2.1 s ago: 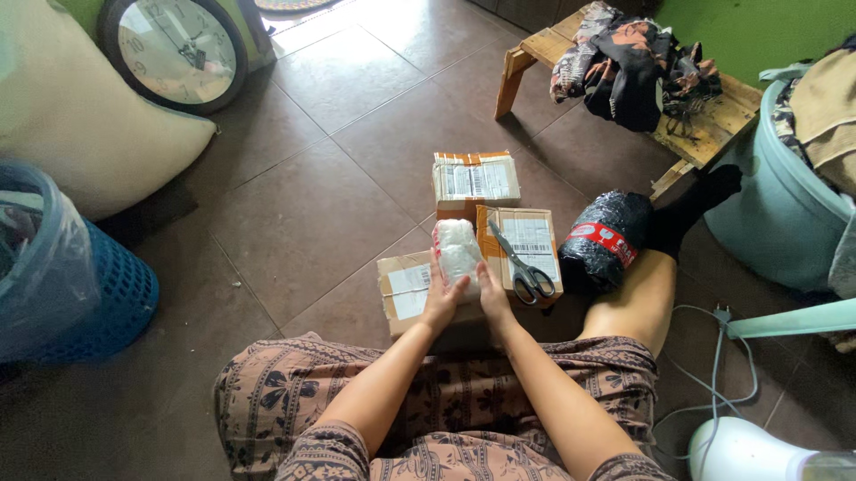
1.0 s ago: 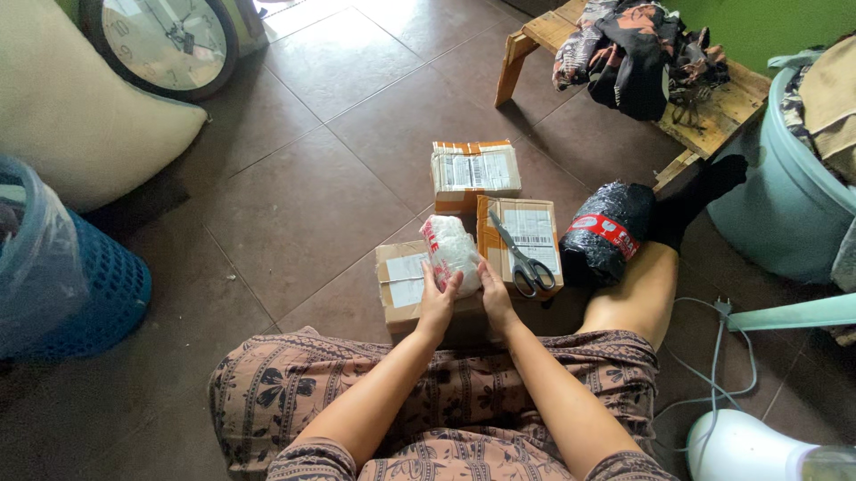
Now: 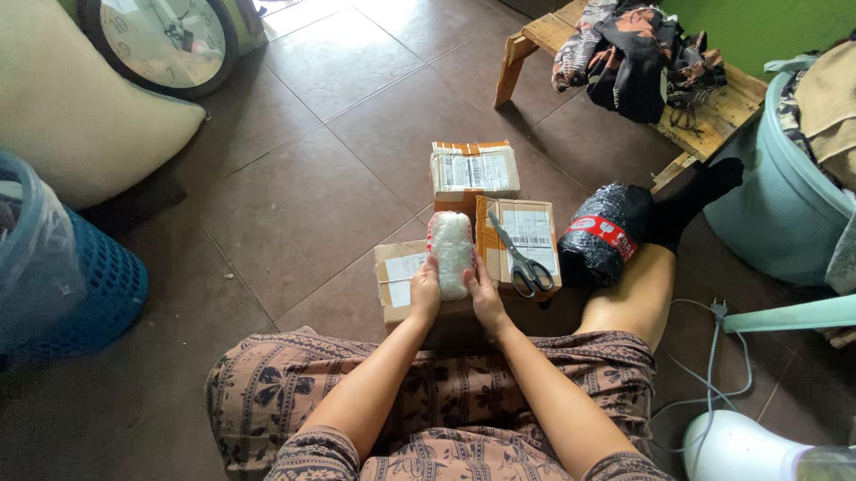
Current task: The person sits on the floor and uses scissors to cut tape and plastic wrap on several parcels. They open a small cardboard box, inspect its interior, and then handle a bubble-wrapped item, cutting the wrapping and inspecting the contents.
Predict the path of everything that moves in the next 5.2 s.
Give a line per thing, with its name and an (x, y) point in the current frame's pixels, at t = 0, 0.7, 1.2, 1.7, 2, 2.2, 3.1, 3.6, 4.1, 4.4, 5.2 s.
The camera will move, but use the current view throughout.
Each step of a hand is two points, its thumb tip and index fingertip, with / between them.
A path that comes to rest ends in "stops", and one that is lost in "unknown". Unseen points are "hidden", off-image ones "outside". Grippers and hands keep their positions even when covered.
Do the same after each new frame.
white bubble-wrapped parcel with red-lettered tape: (451, 253) (455, 256) (464, 260) (466, 260) (453, 257) (451, 263) (451, 264) (448, 268) (448, 271) (445, 269) (457, 274)
left hand: (431, 257)/(442, 262) (437, 259)/(444, 260) (459, 280)/(440, 246) (446, 272)/(436, 243) (425, 259)/(415, 239) (423, 256)/(423, 242) (420, 255)/(416, 243) (433, 258)/(426, 240) (439, 263)/(422, 239) (428, 257)/(418, 238) (446, 266)/(441, 243)
right hand: (467, 269)/(472, 247) (474, 251)/(472, 257) (487, 230)/(487, 243) (506, 226)/(499, 233) (504, 253)/(497, 253) (498, 251)/(488, 260) (495, 265)/(485, 266) (476, 275)/(474, 274) (469, 270)/(466, 285) (463, 266)/(459, 281) (477, 258)/(472, 266)

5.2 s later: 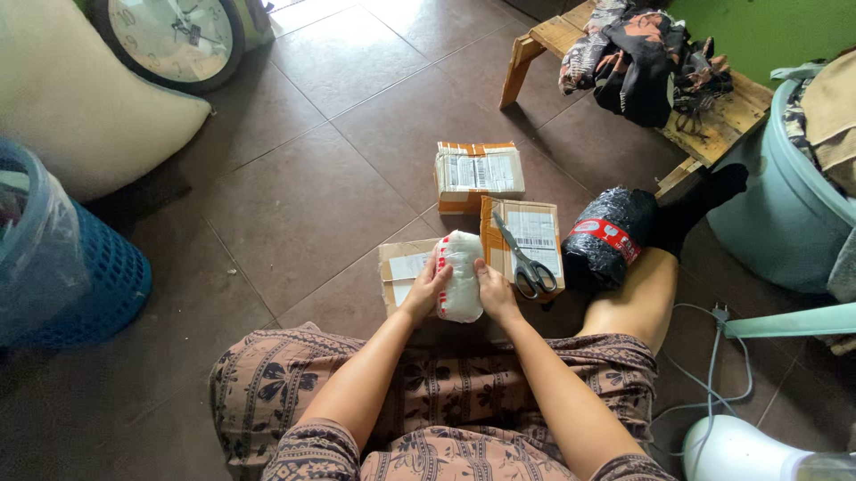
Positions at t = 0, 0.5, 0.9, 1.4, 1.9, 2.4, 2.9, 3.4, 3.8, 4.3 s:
white bubble-wrapped parcel with red-lettered tape: (460, 275) (463, 281) (460, 286) (470, 268) (449, 256) (449, 265) (450, 272) (456, 280) stops
left hand: (449, 266)/(444, 243) (451, 272)/(454, 251) (440, 266)/(456, 257) (439, 272)/(443, 252) (427, 259)/(443, 253) (425, 257)/(444, 254) (430, 263)/(448, 259) (437, 265)/(455, 272) (436, 266)/(457, 272) (443, 265)/(453, 257)
right hand: (480, 259)/(474, 268) (492, 254)/(482, 259) (491, 249)/(476, 254) (512, 275)/(494, 271) (503, 265)/(474, 280) (491, 271)/(478, 281) (477, 266)/(465, 275) (472, 264)/(468, 284) (475, 261)/(470, 273) (477, 247)/(474, 260)

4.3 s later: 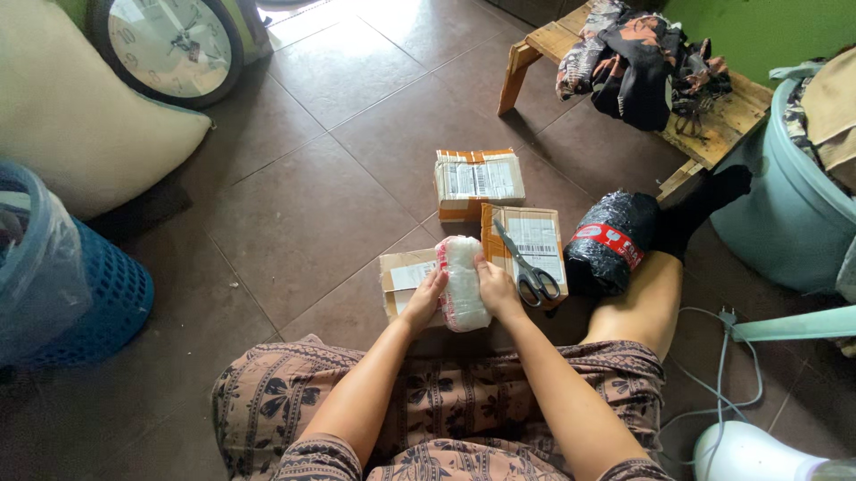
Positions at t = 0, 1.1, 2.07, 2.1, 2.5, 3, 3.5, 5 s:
left hand: (444, 271)/(455, 263) (416, 263)/(449, 259) (413, 265)/(446, 261) (414, 265)/(446, 261) (440, 269)/(439, 260) (446, 273)/(441, 254) (452, 278)/(441, 250) (446, 261)/(430, 269)
right hand: (479, 253)/(476, 266) (509, 244)/(494, 245) (510, 261)/(501, 262) (510, 263)/(505, 262) (489, 270)/(487, 267) (479, 273)/(471, 289) (479, 274)/(474, 282) (469, 276)/(474, 255)

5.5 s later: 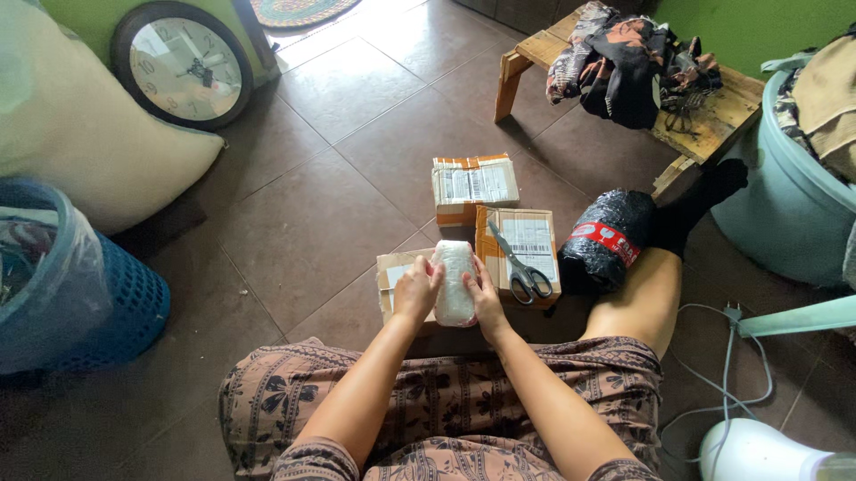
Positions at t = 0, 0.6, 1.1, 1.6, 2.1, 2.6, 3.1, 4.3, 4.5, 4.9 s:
left hand: (440, 265)/(430, 272) (432, 268)/(432, 276) (430, 268)/(431, 275) (439, 269)/(435, 280) (435, 265)/(439, 272) (438, 260)/(438, 269) (444, 247)/(439, 259) (450, 254)/(442, 272) (447, 254)/(447, 262) (456, 266)/(448, 281)
right hand: (466, 271)/(470, 254) (467, 273)/(472, 256) (468, 274)/(471, 257) (475, 272)/(473, 259) (472, 272)/(473, 257) (474, 272)/(474, 257) (478, 271)/(475, 257) (486, 271)/(477, 258) stops

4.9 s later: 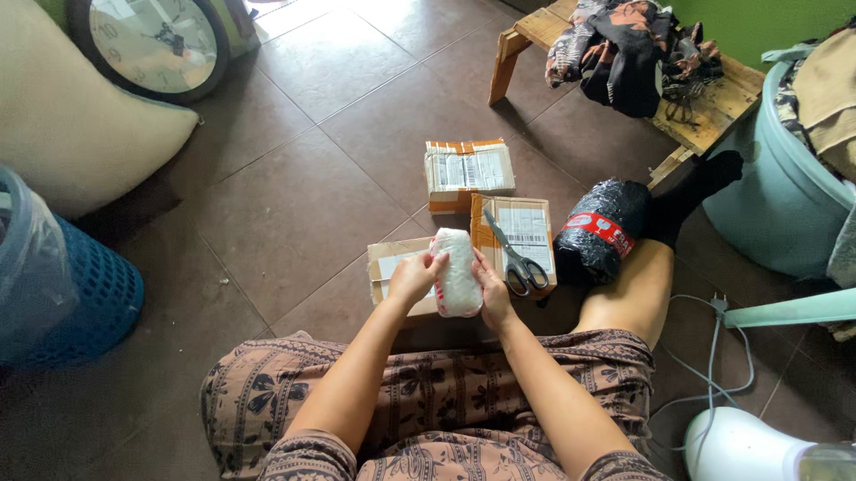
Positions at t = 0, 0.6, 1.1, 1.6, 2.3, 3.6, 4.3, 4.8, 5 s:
white bubble-wrapped parcel with red-lettered tape: (456, 273) (458, 272) (455, 272) (456, 271) (459, 271) (464, 241) (436, 249) (433, 249) (435, 256)
left hand: (444, 256)/(435, 271) (447, 265)/(433, 277) (439, 268)/(433, 280) (442, 267)/(443, 279) (446, 261)/(445, 270) (470, 280)/(428, 245) (408, 248)/(420, 242) (396, 239)/(402, 232) (396, 241)/(409, 238)
right hand: (476, 262)/(466, 248) (479, 263)/(468, 248) (477, 262)/(466, 247) (478, 260)/(468, 245) (483, 260)/(471, 246) (488, 248)/(475, 232) (441, 267)/(455, 234) (523, 278)/(536, 264) (524, 279)/(537, 260)

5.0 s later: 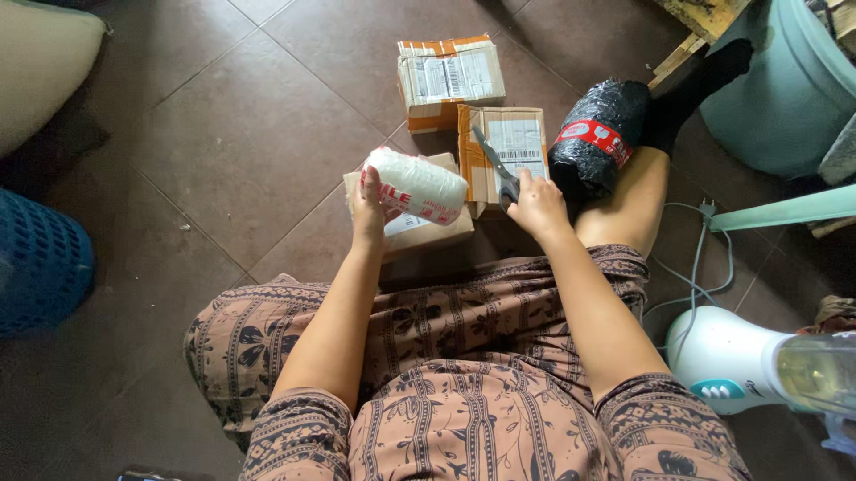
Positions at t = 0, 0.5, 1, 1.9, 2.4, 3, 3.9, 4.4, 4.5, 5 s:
white bubble-wrapped parcel with red-lettered tape: (415, 186) (402, 192) (402, 197) (404, 196) (410, 200) (417, 205) (422, 203) stops
black-handled scissors: (502, 171) (472, 207) (449, 213) (506, 163) (466, 169) stops
left hand: (370, 171)/(384, 168) (350, 169)/(373, 160) (348, 174)/(371, 163) (347, 176)/(369, 164) (357, 176)/(382, 167) (367, 176)/(396, 169) (385, 178)/(400, 166) (393, 175)/(395, 155) (396, 174)/(396, 153) (415, 175)/(408, 166)
right hand: (511, 204)/(524, 182) (481, 246)/(484, 214) (460, 244)/(467, 216) (513, 185)/(528, 161) (461, 167)/(463, 165) (427, 168)/(427, 172) (419, 156)/(412, 153) (423, 165)/(426, 157) (423, 165)/(426, 162) (423, 177)/(422, 162)

